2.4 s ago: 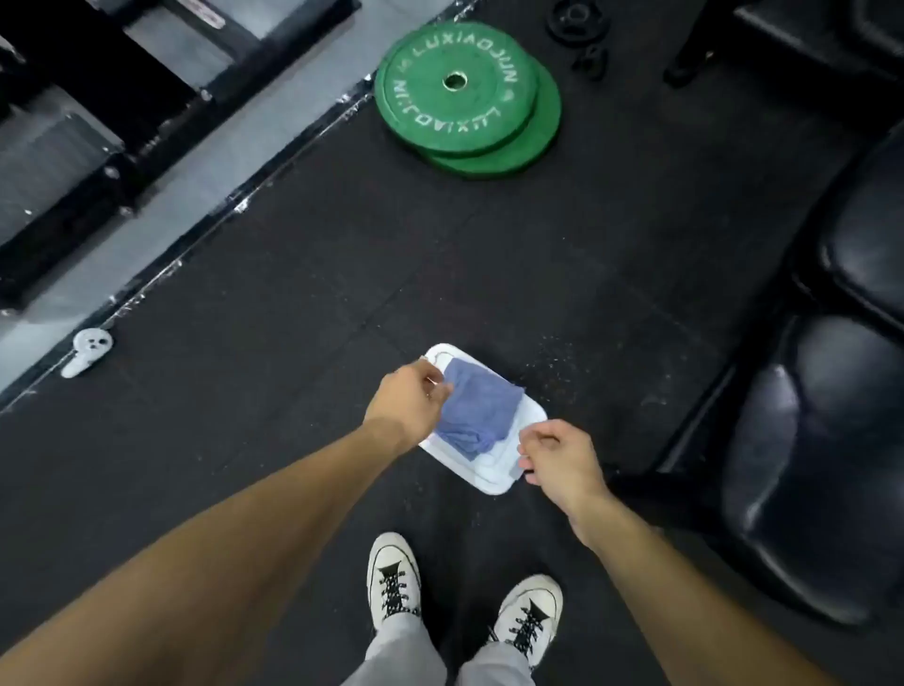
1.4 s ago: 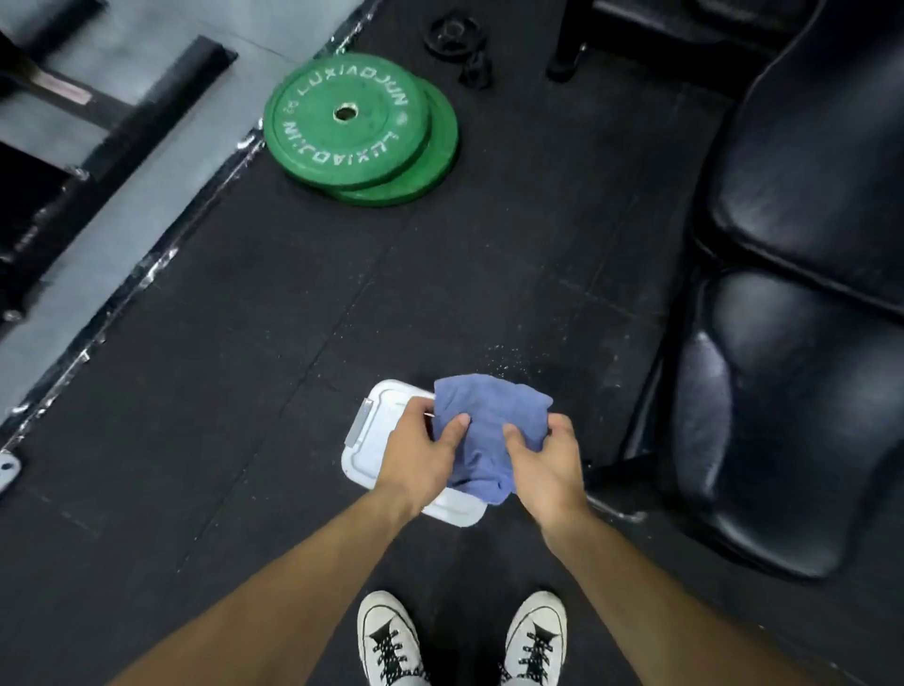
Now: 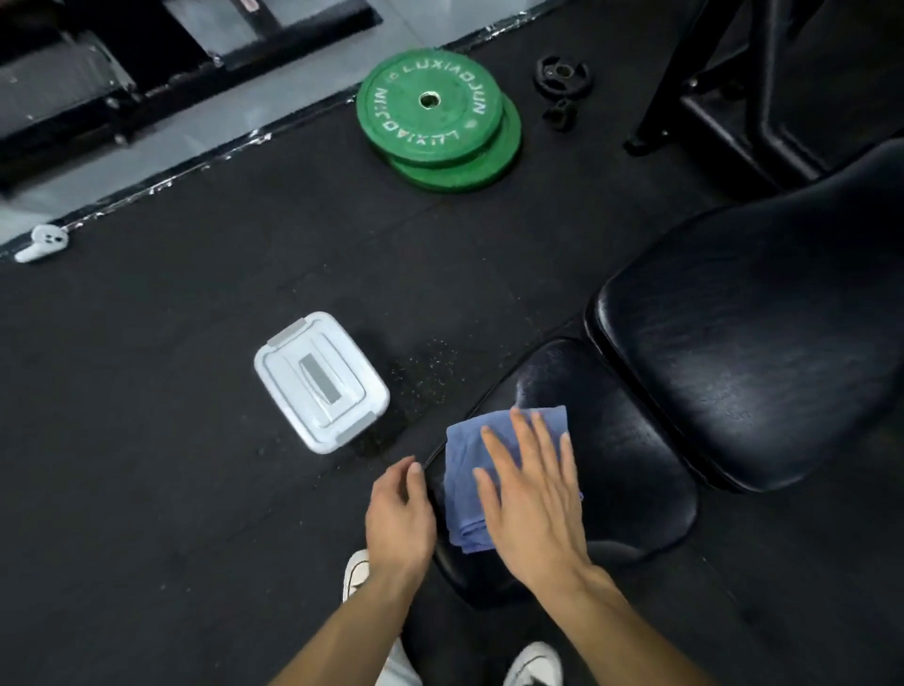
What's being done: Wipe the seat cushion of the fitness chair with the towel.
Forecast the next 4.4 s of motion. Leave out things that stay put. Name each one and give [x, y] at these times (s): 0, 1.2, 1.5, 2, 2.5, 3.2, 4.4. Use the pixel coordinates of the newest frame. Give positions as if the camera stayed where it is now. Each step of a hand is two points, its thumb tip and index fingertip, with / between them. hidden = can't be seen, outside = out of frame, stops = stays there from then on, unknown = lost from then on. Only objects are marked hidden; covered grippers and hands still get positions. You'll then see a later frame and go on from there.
folded blue towel: [508, 478] [497, 455] [534, 407] [520, 421] [498, 535] [613, 490] [641, 467]
left hand: [412, 466]/[414, 457] [402, 495]/[420, 481] [402, 493]/[412, 482] [392, 505]/[414, 486] [381, 523]/[419, 506] [435, 508]/[404, 501] [438, 509]/[408, 500]
right hand: [485, 471]/[493, 434] [476, 456]/[456, 442] [517, 396]/[494, 383] [480, 445]/[471, 412] [482, 602]/[442, 554] [588, 530]/[563, 476] [617, 491]/[623, 433]

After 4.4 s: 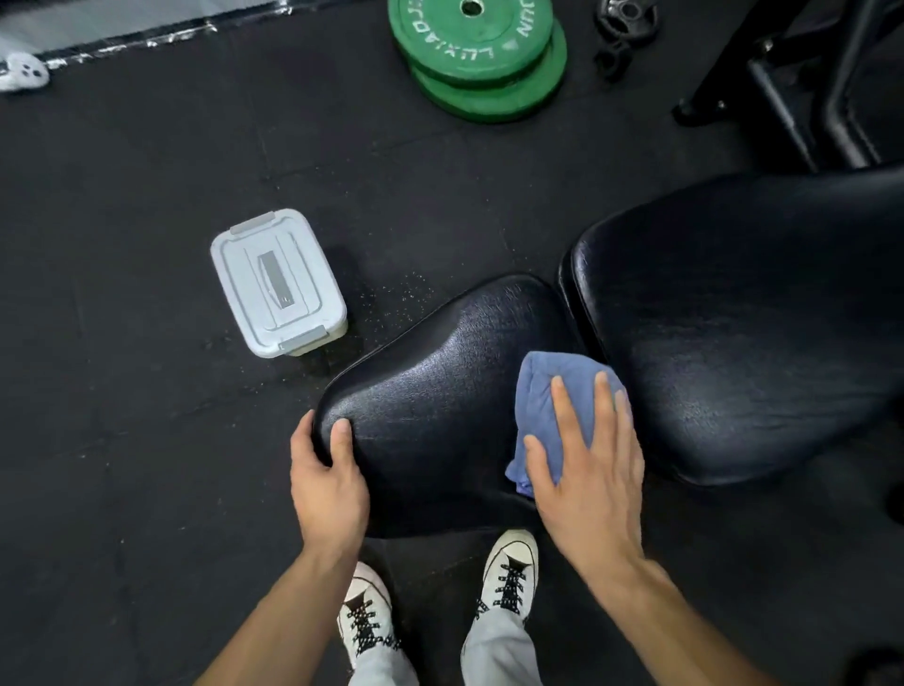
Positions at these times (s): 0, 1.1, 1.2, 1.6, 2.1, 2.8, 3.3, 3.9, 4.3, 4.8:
folded blue towel: [569, 424] [541, 371] [550, 352] [680, 352] [653, 283] [693, 395] [710, 394] [691, 247] [753, 358] [788, 349]
left hand: [338, 420]/[312, 407] [398, 379]/[398, 349] [464, 356]/[467, 324] [613, 359]/[603, 311] [613, 355]/[595, 311] [601, 358]/[578, 325] [604, 353]/[579, 322] [602, 354]/[589, 315] [670, 322]/[661, 278] [695, 310]/[674, 271]
right hand: [535, 444]/[562, 387] [512, 361]/[511, 315] [539, 346]/[533, 303] [651, 357]/[653, 311] [618, 292]/[600, 252] [657, 428]/[643, 372] [665, 409]/[659, 354] [651, 255]/[646, 205] [715, 387]/[711, 331] [749, 362]/[741, 308]

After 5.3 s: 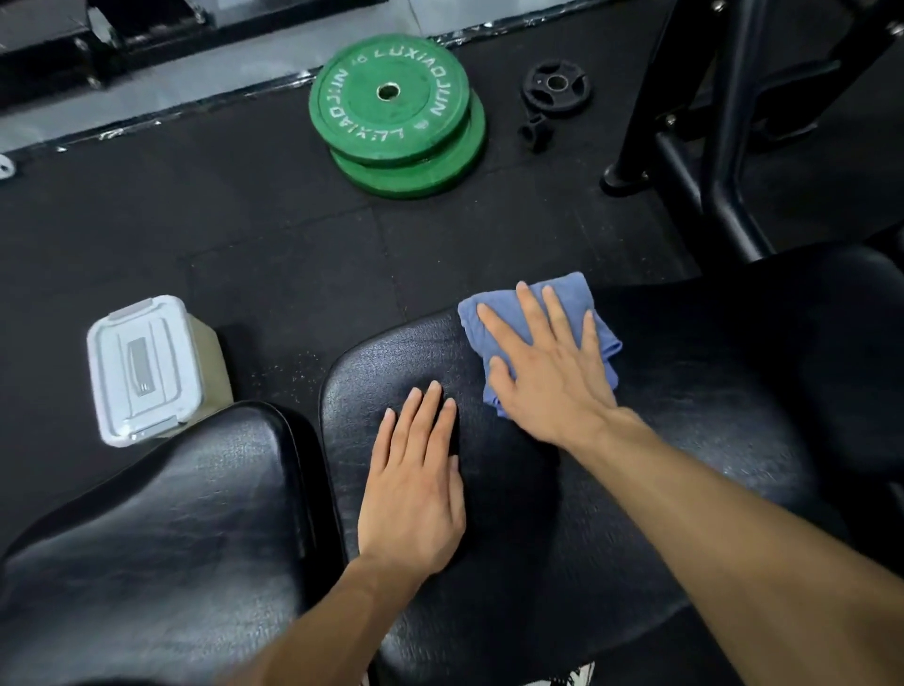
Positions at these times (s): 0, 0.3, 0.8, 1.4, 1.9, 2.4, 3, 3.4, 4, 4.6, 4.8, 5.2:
folded blue towel: [538, 345] [541, 333] [631, 545] [669, 493] [635, 316] [722, 510] [731, 399] [694, 305] [800, 489] [778, 286] [804, 301] [903, 425]
left hand: [448, 458]/[445, 402] [448, 458]/[444, 402] [459, 449]/[446, 401] [560, 433]/[544, 381] [559, 435]/[544, 382] [559, 435]/[544, 386] [620, 405]/[620, 352] [620, 405]/[624, 350] [680, 384]/[672, 344] [711, 372]/[691, 332] stops
right hand: [500, 358]/[489, 301] [501, 350]/[493, 293] [585, 573]/[585, 496] [628, 500]/[628, 433] [598, 314]/[595, 267] [679, 521]/[686, 457] [688, 396]/[686, 342] [649, 305]/[640, 273] [769, 519]/[740, 456] [746, 293]/[725, 250] [770, 321]/[754, 267] [855, 444]/[851, 377]

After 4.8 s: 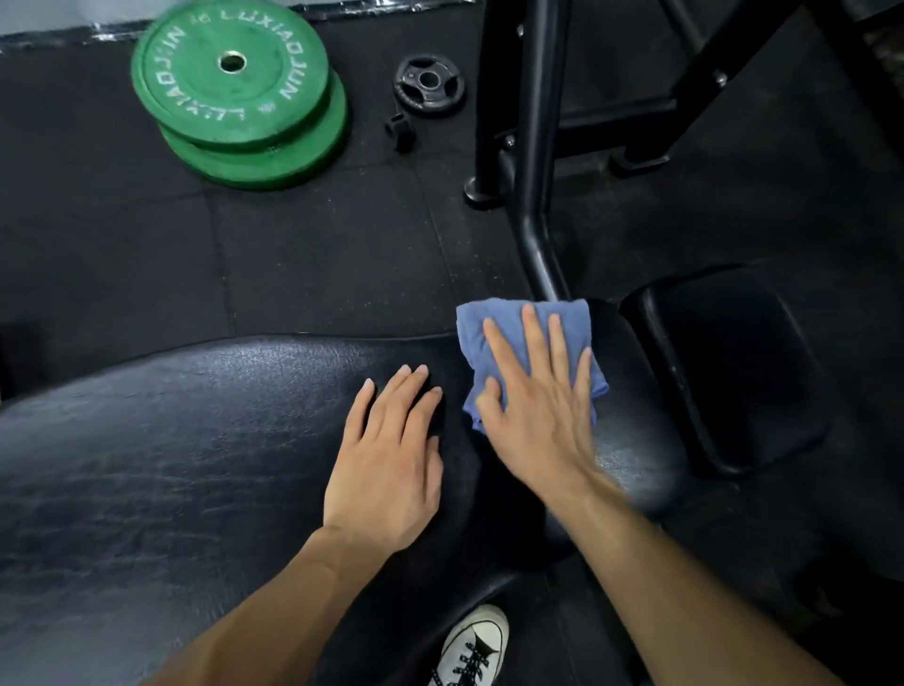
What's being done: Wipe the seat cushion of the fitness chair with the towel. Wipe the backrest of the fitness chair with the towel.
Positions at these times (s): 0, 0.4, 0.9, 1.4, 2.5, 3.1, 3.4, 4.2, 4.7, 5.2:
folded blue towel: [531, 366] [598, 497] [595, 347] [646, 457] [726, 341] [721, 297] [736, 287] [762, 326] [785, 348] [745, 422]
left hand: [429, 438]/[428, 392] [429, 438]/[428, 393] [430, 439]/[428, 393] [502, 429]/[506, 378] [590, 412]/[596, 363] [586, 419]/[592, 369] [588, 425]/[595, 371] [596, 414]/[597, 367] [664, 382]/[664, 337] [663, 381]/[665, 336]
right hand: [496, 385]/[497, 325] [560, 513]/[567, 445] [557, 349]/[567, 293] [608, 468]/[631, 414] [704, 336]/[716, 294] [681, 275]/[705, 251] [689, 247]/[712, 249] [709, 313]/[751, 282] [769, 329]/[789, 298] [691, 416]/[723, 383]

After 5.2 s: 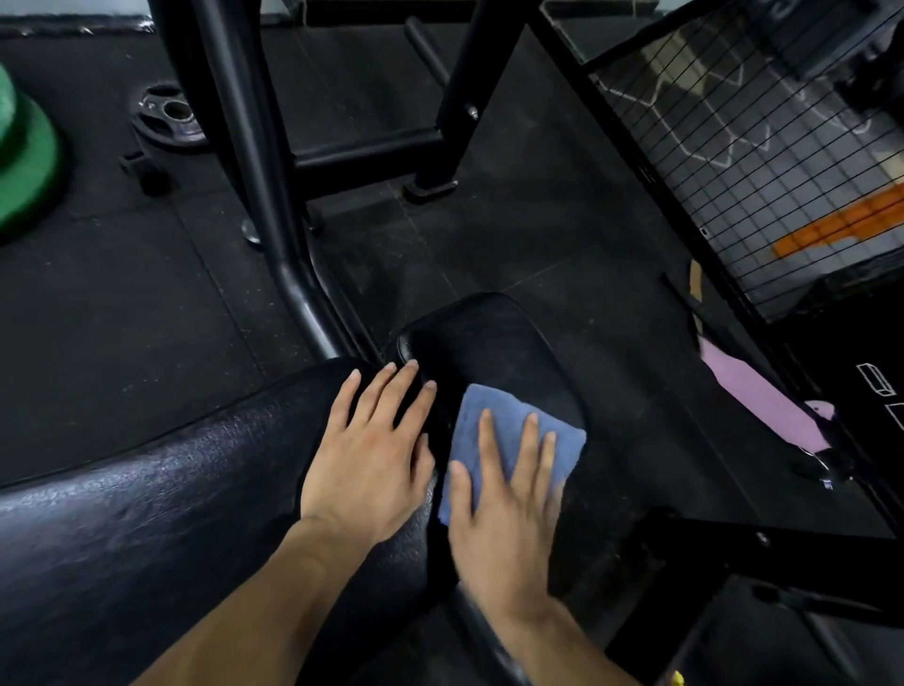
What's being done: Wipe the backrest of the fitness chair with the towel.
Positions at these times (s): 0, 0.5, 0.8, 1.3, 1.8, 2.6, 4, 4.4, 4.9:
folded blue towel: [510, 457] [506, 434] [523, 479] [559, 451] [572, 397] [476, 316] [366, 506] [357, 459] [342, 433]
left hand: [423, 436]/[424, 384] [414, 431]/[408, 384] [413, 427]/[394, 383] [415, 426]/[396, 384] [415, 428]/[395, 386] [416, 428]/[402, 387] [212, 630]/[190, 541] [217, 623]/[196, 534] [215, 622]/[197, 534]
right hand: [460, 466]/[489, 419] [462, 447]/[482, 395] [506, 481]/[560, 454] [594, 425]/[602, 422] [570, 336]/[556, 363] [459, 268]/[457, 303] [334, 529]/[338, 467] [310, 469]/[323, 403] [284, 451]/[304, 386]

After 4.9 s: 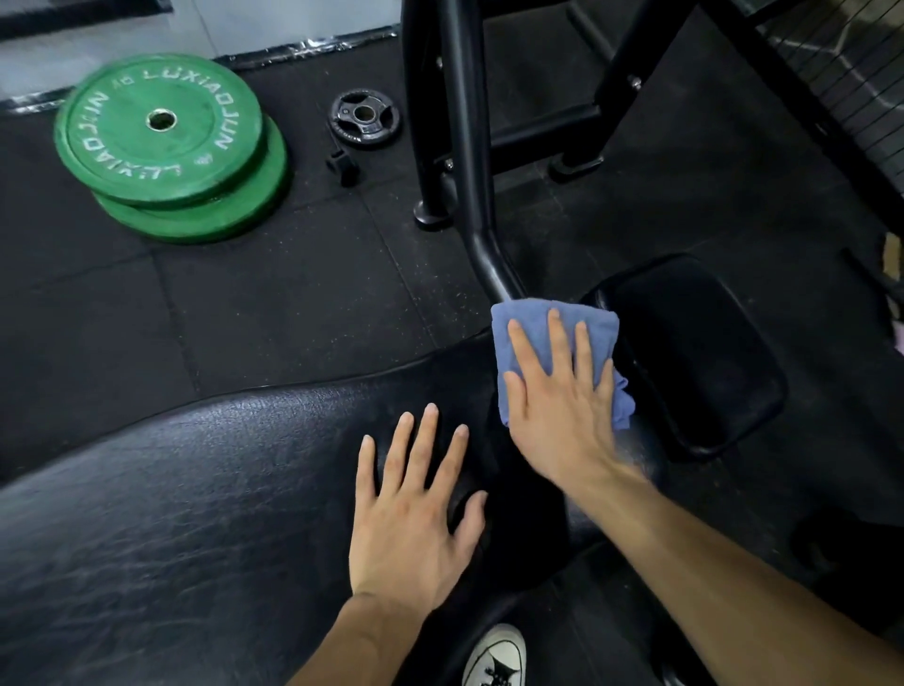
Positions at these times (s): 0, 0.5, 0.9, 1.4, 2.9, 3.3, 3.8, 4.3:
folded blue towel: [561, 365] [578, 468] [617, 431] [488, 585] [398, 477] [426, 381] [322, 531] [387, 587]
left hand: [472, 495]/[453, 431] [460, 493]/[450, 432] [461, 491]/[450, 431] [437, 503]/[442, 437] [290, 556]/[283, 453] [283, 557]/[281, 457] [243, 577]/[246, 475] [237, 628]/[245, 480]
right hand: [517, 374]/[524, 326] [546, 484]/[549, 425] [586, 433]/[600, 383] [427, 589]/[468, 534] [353, 497]/[368, 435] [377, 376]/[389, 353] [267, 583]/[276, 495] [355, 635]/[363, 546]

